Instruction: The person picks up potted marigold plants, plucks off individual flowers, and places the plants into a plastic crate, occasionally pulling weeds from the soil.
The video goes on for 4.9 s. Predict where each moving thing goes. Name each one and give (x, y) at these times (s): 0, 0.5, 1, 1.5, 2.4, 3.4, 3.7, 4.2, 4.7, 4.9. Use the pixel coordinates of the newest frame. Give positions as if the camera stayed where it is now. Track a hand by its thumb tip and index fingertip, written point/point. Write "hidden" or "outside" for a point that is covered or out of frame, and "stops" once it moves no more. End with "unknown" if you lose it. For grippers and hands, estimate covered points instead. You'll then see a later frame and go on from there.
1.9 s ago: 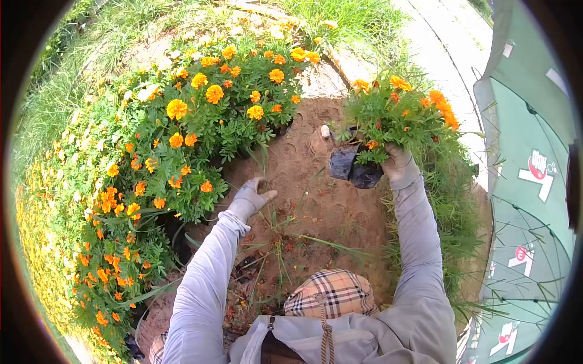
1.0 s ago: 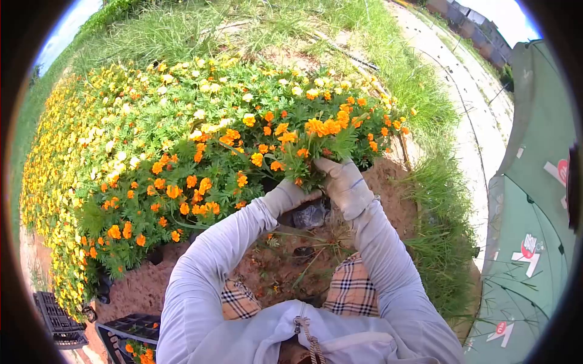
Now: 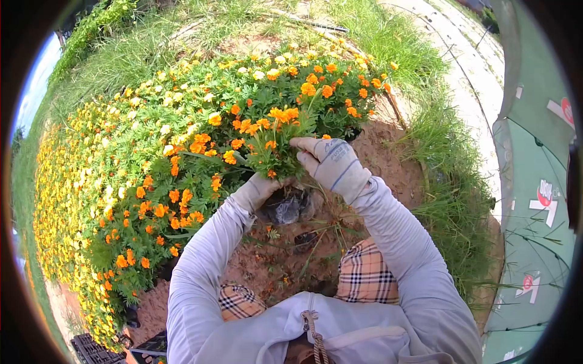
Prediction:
bunch of orange marigolds in black pots: (281, 157) (283, 153) (285, 154) (297, 162) (292, 174) (261, 163) (240, 172) (120, 329) outside outside
left hand: (294, 178)/(297, 168) (293, 171)/(297, 161) (296, 178)/(301, 167) (270, 171)/(273, 137) (270, 173)/(276, 142) (259, 185)/(274, 166) (245, 197)/(253, 184) (134, 331)/(130, 324) outside outside
right hand: (301, 153)/(300, 139) (312, 133)/(311, 133) (299, 160)/(292, 145) (372, 110)/(369, 103) (303, 166)/(293, 153) (293, 152)/(288, 136) (312, 120)/(311, 111) (261, 235)/(252, 231) (264, 224)/(259, 218) (265, 218)/(261, 213)

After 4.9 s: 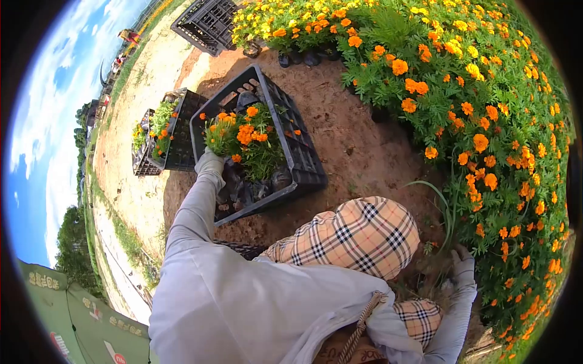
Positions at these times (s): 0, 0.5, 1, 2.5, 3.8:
bunch of orange marigolds in black pots: (224, 141) (249, 137) hidden hidden hidden
bunch of orange marigolds in black pots: hidden hidden hidden (516, 327) (516, 311)
left hand: (228, 153)/(210, 146) (266, 160)/(246, 141) (416, 195)/(412, 184) (457, 308)/(467, 293) (453, 300)/(465, 287)
right hand: (452, 253)/(456, 245) (456, 267)/(462, 259) (451, 336)/(451, 337) (507, 326)/(505, 325) (506, 298)/(509, 295)

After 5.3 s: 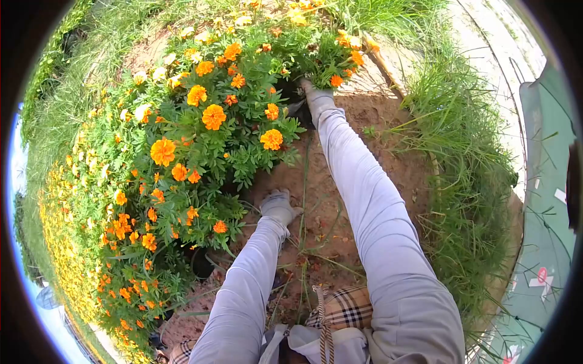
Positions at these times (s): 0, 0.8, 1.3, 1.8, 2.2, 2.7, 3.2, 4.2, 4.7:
bunch of orange marigolds in black pots: (321, 62) (369, 107) (330, 231) (298, 217) (318, 241) (329, 219) (161, 275) (112, 307) (139, 280)
small single marigold plant: hidden hidden hidden (212, 228) (199, 247) (222, 299) stops
left hand: (300, 210)/(283, 191) (300, 212)/(285, 191) (280, 264)/(270, 227) (221, 250)/(224, 241) (217, 262)/(219, 248) (212, 246)/(208, 238) (208, 278)/(204, 251) (133, 323)/(139, 308) (166, 308)/(158, 296)
right hand: (298, 77)/(312, 79) (340, 127)/(346, 116) (319, 256)/(315, 229) (285, 238)/(282, 229) (296, 248)/(286, 237) (301, 227)/(294, 221) (184, 310)/(172, 281) (131, 324)/(131, 313) (136, 348)/(127, 346)

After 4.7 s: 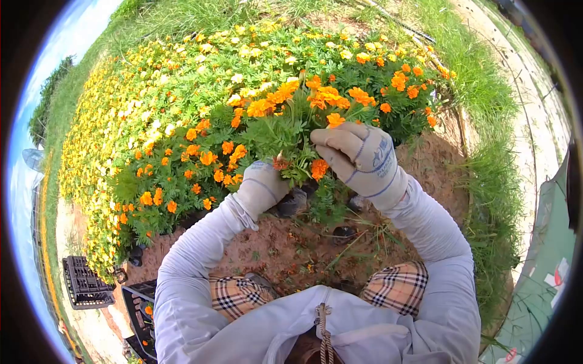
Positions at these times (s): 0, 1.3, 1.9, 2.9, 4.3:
bunch of orange marigolds in black pots: (290, 136) (307, 148) (312, 155) (319, 170) (221, 160)
left hand: (291, 178)/(287, 165) (295, 184)/(289, 172) (295, 188)/(289, 173) (300, 199)/(293, 188) (245, 200)/(261, 208)
right hand: (324, 149)/(318, 139) (343, 138)/(346, 130) (320, 173)/(329, 161) (369, 155)/(354, 140) (256, 142)/(250, 126)

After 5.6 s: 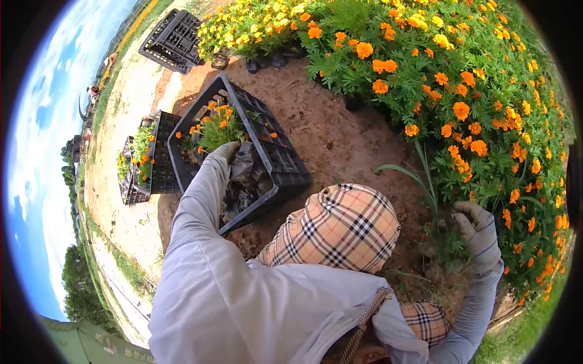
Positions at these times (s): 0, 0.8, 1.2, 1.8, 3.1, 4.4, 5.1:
bunch of orange marigolds in black pots: (224, 136) (220, 139) (221, 141) (231, 161) hidden hidden hidden
small single marigold plant: (451, 248) (451, 248) (451, 248) (451, 248) (479, 336) hidden hidden
bunch of orange marigolds in black pots: hidden hidden hidden hidden (543, 300) (544, 273) (548, 243)
left hand: (240, 143)/(248, 149) (226, 145)/(226, 151) (255, 146)/(243, 130) (242, 122)/(238, 112) (466, 288)/(469, 281) (467, 277)/(476, 262) (468, 280)/(475, 264)
right hand: (460, 217)/(458, 207) (464, 216)/(462, 208) (455, 216)/(454, 208) (500, 288)/(499, 284) (476, 326)/(481, 317) (537, 273)/(537, 276) (540, 241)/(538, 243)

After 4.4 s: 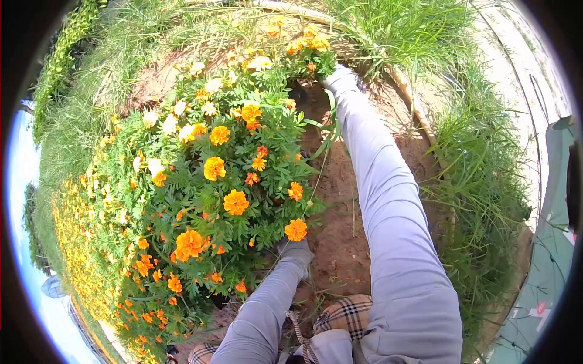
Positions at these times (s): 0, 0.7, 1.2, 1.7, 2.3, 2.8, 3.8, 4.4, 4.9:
bunch of orange marigolds in black pots: (308, 62) (274, 62) (329, 54) (269, 114) (239, 111) (369, 89) (168, 337) (163, 345) (193, 350)
left hand: (312, 256)/(297, 236) (315, 257)/(299, 240) (309, 253)/(303, 247) (313, 254)/(298, 231) (312, 249)/(297, 233) (311, 255)/(297, 235) (237, 309)/(236, 294) (175, 336)/(161, 326) (191, 336)/(177, 329)
right hand: (318, 74)/(327, 65) (276, 83)/(283, 80) (311, 87)/(307, 84) (269, 124)/(272, 123) (246, 124)/(248, 121) (342, 103)/(339, 97) (186, 355)/(180, 338) outside outside

